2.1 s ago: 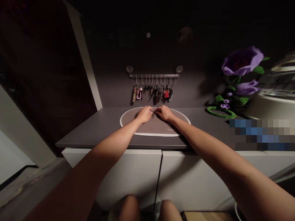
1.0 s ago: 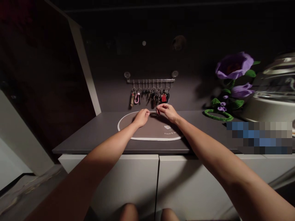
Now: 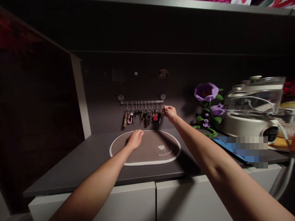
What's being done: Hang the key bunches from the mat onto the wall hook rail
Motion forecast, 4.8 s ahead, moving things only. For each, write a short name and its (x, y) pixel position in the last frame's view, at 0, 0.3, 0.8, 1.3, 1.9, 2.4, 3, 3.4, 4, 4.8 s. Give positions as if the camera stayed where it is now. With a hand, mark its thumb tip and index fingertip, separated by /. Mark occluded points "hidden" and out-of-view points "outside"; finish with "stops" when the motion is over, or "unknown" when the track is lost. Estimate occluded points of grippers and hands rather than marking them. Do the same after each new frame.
key bunch with pink loop strap: (130, 118) (130, 118) (130, 118) (130, 118) (130, 118) (130, 118) (138, 118) (140, 115) (141, 105) (135, 116)
key bunch with red tag: (155, 117) (155, 117) (155, 117) (155, 117) (155, 117) (155, 117) (155, 117) (152, 116) (152, 106) (145, 114)
left hand: (142, 133)/(144, 135) (142, 133)/(144, 136) (142, 133)/(143, 136) (144, 136)/(145, 131) (143, 148)/(131, 123) (132, 128)/(121, 116) (137, 111)/(135, 113) (134, 108)/(140, 111) (134, 102)/(137, 102) (131, 110)/(135, 112)
right hand: (163, 106)/(164, 108) (162, 106)/(163, 107) (162, 109)/(162, 110) (163, 117)/(162, 116) (157, 142)/(162, 121) (160, 121)/(165, 114) (157, 108)/(157, 110) (159, 109)/(158, 109) (160, 106)/(159, 104) (152, 108)/(152, 108)

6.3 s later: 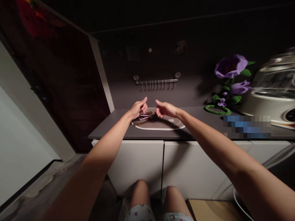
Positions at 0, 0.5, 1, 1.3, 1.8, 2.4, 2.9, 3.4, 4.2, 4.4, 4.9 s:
key bunch with pink loop strap: (144, 117) (144, 117) (144, 117) (144, 117) (144, 117) (144, 117) (146, 117) (147, 116) (147, 113) (145, 107) (140, 97)
left hand: (146, 99)/(142, 109) (138, 105)/(139, 118) (147, 103)/(146, 109) (148, 109)/(148, 111) (151, 117)/(151, 117) (149, 113)/(150, 113) (146, 109)/(147, 109) (147, 110)/(148, 109) (141, 106)/(141, 108) (138, 105)/(139, 108) (137, 105)/(137, 108)
right hand: (157, 102)/(158, 114) (171, 103)/(170, 117) (160, 102)/(159, 110) (155, 108)/(154, 106) (154, 113)/(152, 113) (152, 114)/(151, 113) (150, 110)/(152, 111) (151, 108)/(152, 109) (153, 102)/(155, 104) (152, 97)/(153, 99) (145, 88)/(145, 90)

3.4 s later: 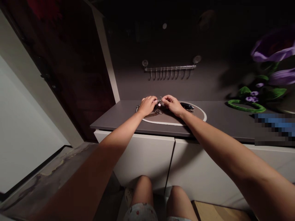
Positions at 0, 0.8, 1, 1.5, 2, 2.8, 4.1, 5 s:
key bunch with pink loop strap: (159, 105) (158, 101) (157, 95) (149, 85) (148, 82) (149, 86) stops
left hand: (156, 101)/(158, 100) (150, 96)/(149, 99) (147, 95)/(147, 98) (145, 96)/(145, 99) unknown
right hand: (162, 99)/(163, 100) (165, 91)/(167, 94) (164, 86)/(165, 88) (155, 76)/(155, 78) (154, 74)/(153, 76) (154, 78)/(153, 79) (156, 106)/(155, 106) (156, 102)/(154, 103)

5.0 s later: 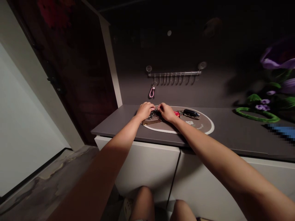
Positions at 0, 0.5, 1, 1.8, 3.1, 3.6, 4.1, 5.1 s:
small black-headed key bunch: hidden (157, 108) (157, 105) (161, 94) (159, 88) stops
left hand: (154, 108)/(155, 109) (156, 105)/(157, 106) (157, 102)/(156, 103) (153, 102)/(155, 104) (148, 102)/(151, 104) (146, 102)/(148, 103) (146, 103)/(148, 104) (154, 115)/(153, 116)
right hand: (159, 109)/(157, 109) (158, 104)/(158, 103) (158, 103)/(159, 104) (162, 89)/(164, 91) (162, 85)/(162, 85) (161, 89)/(163, 88) (160, 96)/(161, 94) (160, 114)/(159, 115)

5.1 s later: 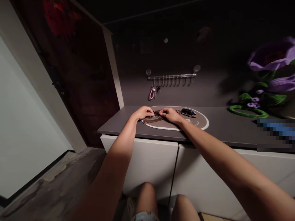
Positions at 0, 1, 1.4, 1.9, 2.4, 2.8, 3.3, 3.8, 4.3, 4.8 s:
small silver key bunch: hidden (153, 112) (156, 109) (157, 110) (159, 109) (164, 97) (163, 87) stops
left hand: (154, 115)/(154, 115) (155, 107)/(153, 108) (155, 107)/(154, 106) (156, 108)/(155, 107) (155, 107)/(155, 108) (154, 109)/(155, 111) (154, 109)/(155, 111) (155, 108)/(155, 111) (154, 108)/(155, 111) (152, 107)/(153, 109)
right hand: (160, 114)/(159, 115) (158, 112)/(158, 114) (158, 108)/(156, 108) (158, 109)/(158, 110) (161, 106)/(161, 107) (164, 93)/(166, 95) (165, 83)/(165, 84) (164, 84)/(164, 83) (164, 86)/(164, 86) (164, 89)/(164, 88)

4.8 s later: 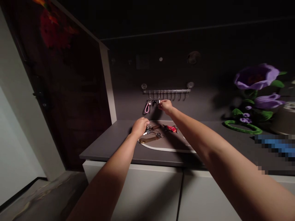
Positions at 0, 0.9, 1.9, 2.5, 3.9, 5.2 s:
dark metal key bunch: hidden hidden (153, 131) (152, 129) (157, 128) (163, 102)
left hand: (148, 122)/(149, 124) (151, 128)/(152, 129) (151, 129)/(151, 131) (153, 123)/(153, 125) (156, 123)/(154, 124) (155, 125)/(155, 129)
right hand: (159, 103)/(160, 102) (159, 124)/(159, 123) (158, 128)/(157, 130) (155, 129)/(155, 129) (159, 122)/(158, 124) (164, 96)/(164, 97)

